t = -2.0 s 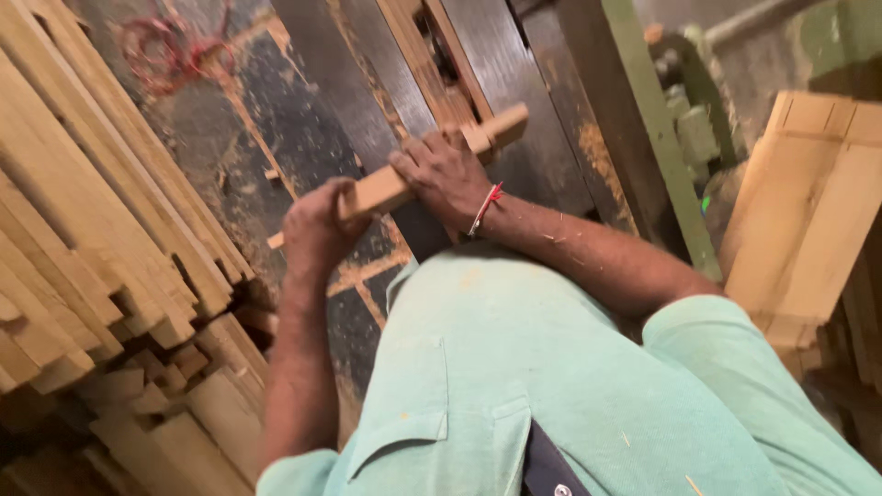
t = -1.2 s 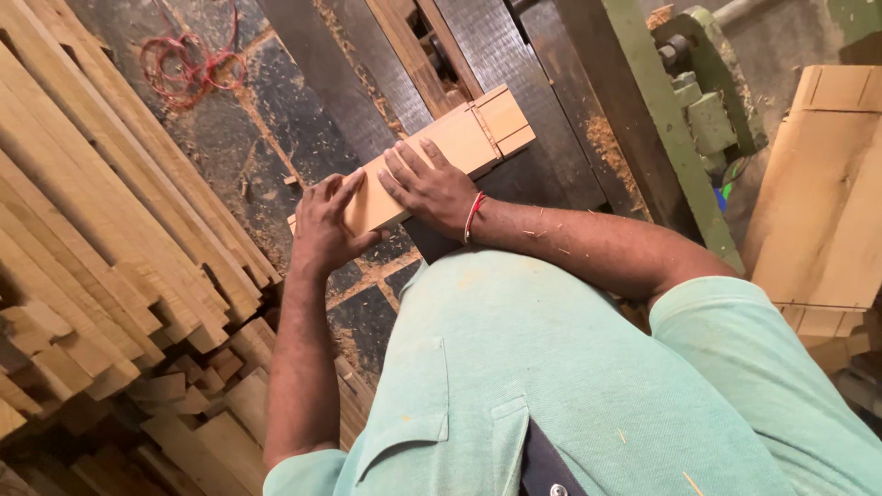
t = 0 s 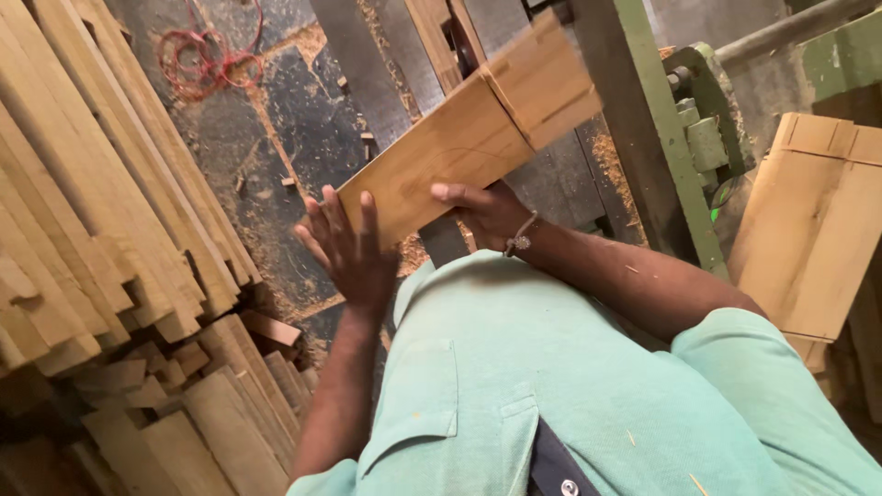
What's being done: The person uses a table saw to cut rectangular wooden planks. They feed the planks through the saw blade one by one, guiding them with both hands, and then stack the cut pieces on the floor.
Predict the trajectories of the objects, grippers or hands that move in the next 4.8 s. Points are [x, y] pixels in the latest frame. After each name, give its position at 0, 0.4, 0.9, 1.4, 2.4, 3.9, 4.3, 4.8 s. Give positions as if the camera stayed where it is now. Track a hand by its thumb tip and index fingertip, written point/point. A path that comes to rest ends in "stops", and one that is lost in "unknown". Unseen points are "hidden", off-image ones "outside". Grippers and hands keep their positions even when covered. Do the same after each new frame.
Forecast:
wooden plank with tenon ends: [455, 149] [421, 173] [411, 153] [436, 177] [426, 148] [460, 202] [444, 221] [432, 248]
left hand: [401, 225]/[367, 194] [369, 214]/[382, 179] [357, 195]/[371, 154] [378, 229]/[371, 189] [377, 224]/[365, 161] [352, 206]/[357, 222] [348, 214]/[358, 232] [334, 229]/[340, 237]
right hand: [438, 191]/[423, 179] [436, 172]/[424, 181] [422, 148]/[414, 159] [420, 245]/[406, 225] [407, 182]/[393, 158] [563, 187]/[556, 192] [557, 223]/[557, 194] [508, 247]/[513, 228]

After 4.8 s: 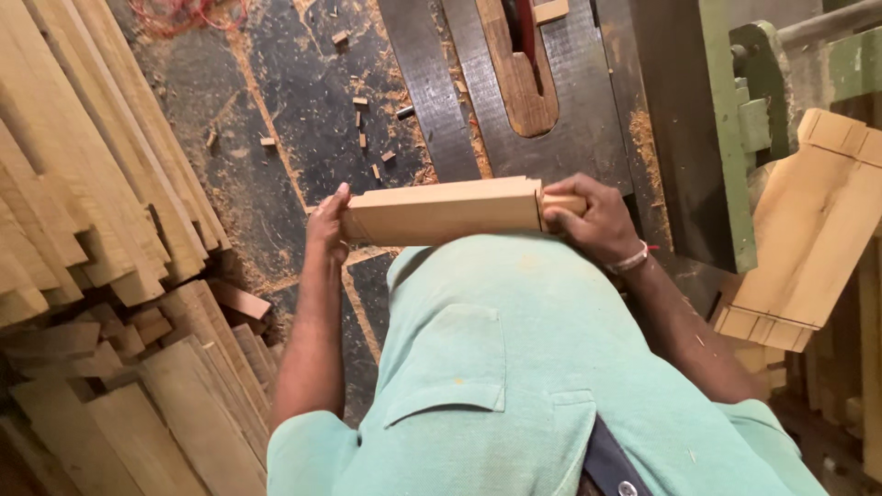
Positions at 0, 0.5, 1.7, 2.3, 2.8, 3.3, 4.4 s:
wooden plank with tenon ends: [455, 212] [477, 225] [571, 312] [567, 323] [575, 280] [652, 266] outside
left hand: [344, 186]/[348, 196] [371, 188]/[377, 197] [500, 317]/[470, 284] [440, 340]/[467, 306] [421, 313]/[417, 266] [433, 277]/[372, 258] [407, 281]/[391, 267]
right hand: [545, 213]/[550, 194] [573, 226]/[579, 216] [673, 322]/[662, 310] [685, 331]/[634, 329] [698, 352]/[687, 329] [723, 364]/[723, 353] outside

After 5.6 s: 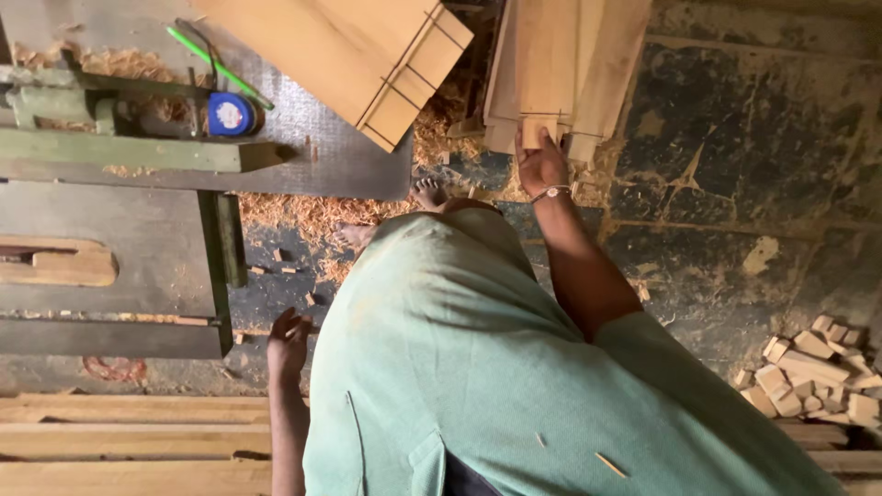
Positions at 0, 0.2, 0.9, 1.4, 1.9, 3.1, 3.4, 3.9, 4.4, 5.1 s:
wooden plank with tenon ends: [547, 58] [531, 56] [518, 53] [518, 53] [518, 53] hidden hidden hidden hidden hidden
wooden plank with a small dark knot: hidden hidden hidden outside [216, 344] [90, 335] [77, 331] [62, 329] [101, 331] [78, 323]
left hand: [306, 317]/[291, 308] [306, 329]/[292, 318] [315, 331]/[300, 326] [281, 315]/[241, 320] [207, 398]/[171, 394] [106, 378]/[76, 370] [94, 380]/[67, 370] [75, 378]/[50, 369] [132, 381]/[105, 374] [140, 382]/[74, 358]
right hand: [544, 124]/[537, 119] [527, 125]/[519, 122] outside outside [306, 245]/[291, 235] [97, 344]/[67, 344] [86, 343]/[56, 343] [72, 343]/[40, 342] [78, 351]/[62, 349] [82, 347]/[50, 344]

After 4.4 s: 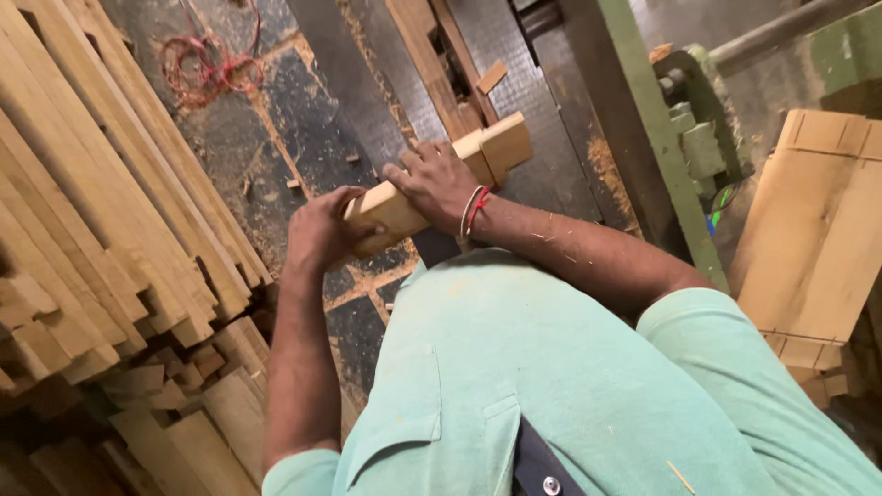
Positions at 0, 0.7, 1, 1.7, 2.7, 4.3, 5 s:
wooden plank with a small dark knot: [420, 190] [414, 166] [412, 151] [435, 166] [406, 152] [412, 142] [595, 64]
left hand: [376, 232]/[362, 200] [383, 242]/[367, 170] [378, 228]/[361, 160] [409, 237]/[366, 207] [359, 206]/[361, 165] [368, 215]/[356, 155] [339, 246]/[321, 233]
right hand: [408, 191]/[396, 174] [398, 183]/[387, 155] [393, 172]/[384, 143] [435, 196]/[413, 189] [410, 150]/[402, 172] [395, 165]/[378, 142] [566, 99]/[592, 75]

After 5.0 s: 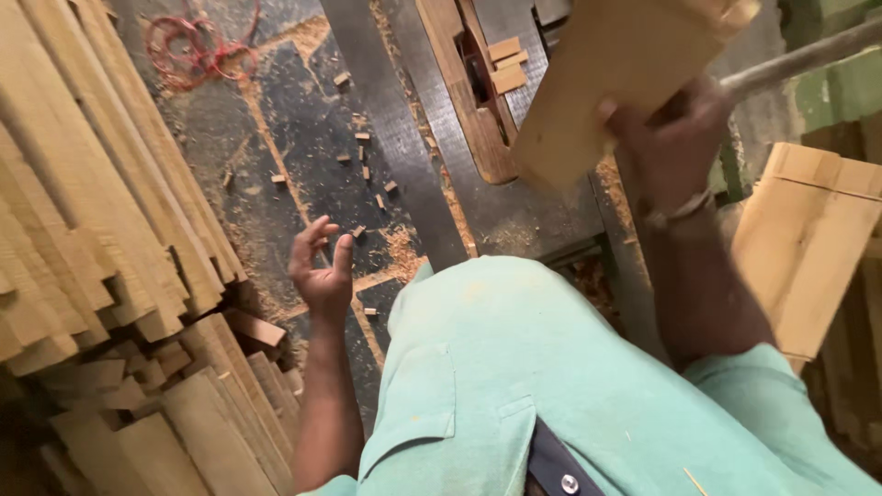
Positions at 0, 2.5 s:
left hand: [346, 238]/[328, 223] [473, 300]/[472, 281]

